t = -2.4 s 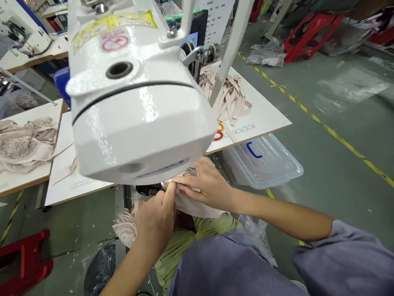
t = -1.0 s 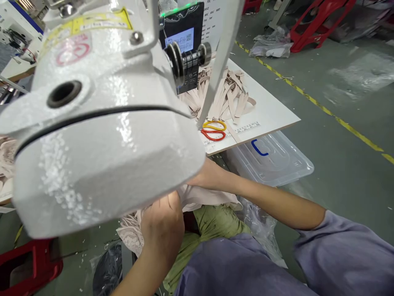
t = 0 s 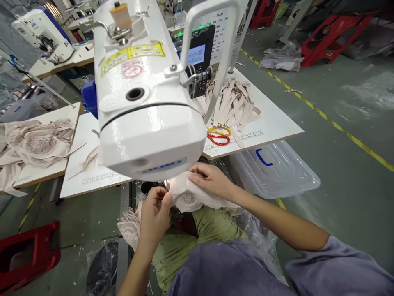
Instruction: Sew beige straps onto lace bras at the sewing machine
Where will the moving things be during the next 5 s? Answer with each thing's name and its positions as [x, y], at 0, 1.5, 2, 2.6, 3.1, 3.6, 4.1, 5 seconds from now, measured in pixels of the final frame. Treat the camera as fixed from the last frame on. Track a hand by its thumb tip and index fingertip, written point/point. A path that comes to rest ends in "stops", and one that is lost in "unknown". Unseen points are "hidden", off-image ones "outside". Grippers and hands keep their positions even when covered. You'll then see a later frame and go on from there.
beige lace bra: [196, 197] [202, 238] [209, 225] [201, 238] [203, 241] [196, 239] [199, 235] [215, 233]
red and yellow scissors: [217, 135] [217, 135] [217, 135] [228, 167] [200, 221] [203, 225] [203, 221] [219, 137]
left hand: [169, 194]/[169, 194] [176, 214]/[181, 214] [179, 204]/[178, 216] [171, 207]/[177, 212] [174, 210]/[180, 210] [172, 205]/[175, 214] [169, 202]/[172, 209] unknown
right hand: [190, 177]/[189, 175] [183, 215]/[177, 206] [198, 182]/[191, 179] [230, 167]/[230, 162] [201, 224]/[194, 209] [209, 233]/[200, 214] [206, 222]/[199, 210] [205, 238]/[192, 212]

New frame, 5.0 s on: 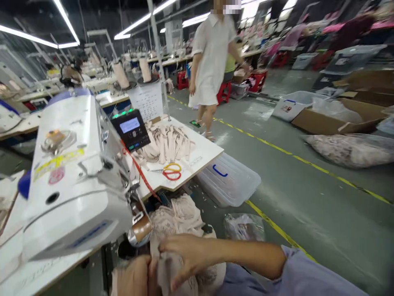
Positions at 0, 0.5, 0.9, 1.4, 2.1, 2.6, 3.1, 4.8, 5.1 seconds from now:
beige lace bra: [185, 275] [182, 240] [175, 230] [177, 229] [170, 231] [170, 228] [171, 226] [200, 251] [207, 253]
right hand: [173, 288]/[162, 261] [147, 218]/[154, 216] [142, 208]/[142, 206] [140, 207]/[143, 207] [140, 207]/[141, 207] [142, 205]/[146, 205] [149, 202]/[151, 202] outside unknown

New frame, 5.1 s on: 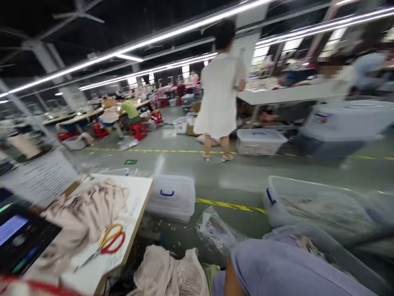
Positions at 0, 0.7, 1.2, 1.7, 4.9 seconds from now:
single beige lace bra cup piece: hidden outside outside [179, 275] [205, 140]

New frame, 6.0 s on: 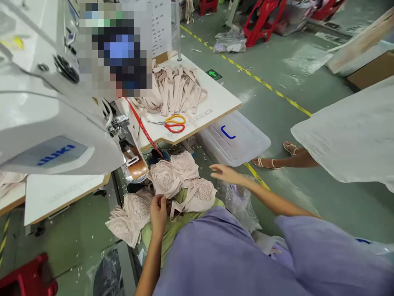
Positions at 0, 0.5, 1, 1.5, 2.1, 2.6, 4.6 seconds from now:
beige lace bra: [196, 197] [201, 201] [180, 204] [192, 197] [185, 201] [169, 208] [201, 189]
beige strap: hidden hidden hidden hidden [183, 71] [180, 86] hidden
left hand: [164, 197]/[164, 196] [193, 205]/[192, 202] [148, 202]/[150, 206] [189, 186]/[192, 187] [170, 187]/[178, 190] [153, 188]/[157, 198] [198, 176]/[193, 167]
right hand: [213, 169]/[214, 163] [204, 189]/[210, 191] [198, 180]/[197, 181] [192, 154]/[194, 153] [179, 81]/[180, 81] [180, 82]/[180, 94] [213, 177]/[209, 177]

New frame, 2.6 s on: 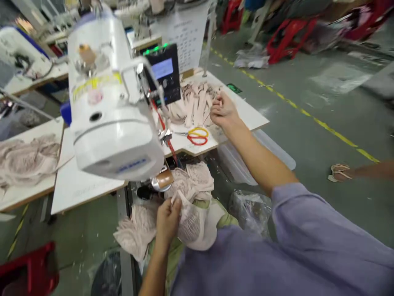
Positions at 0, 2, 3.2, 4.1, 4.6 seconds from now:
beige lace bra: [196, 224] [228, 208] [182, 207] [176, 204] [176, 205]
beige strap: [214, 105] hidden [172, 167] hidden hidden
left hand: [180, 201]/[181, 210] [222, 194]/[217, 183] [163, 198]/[169, 187] [161, 191]/[165, 182] [160, 188]/[162, 179]
right hand: [214, 102]/[212, 112] [248, 200]/[241, 198] [172, 164]/[171, 173] [161, 162]/[163, 164] [161, 163]/[166, 161]

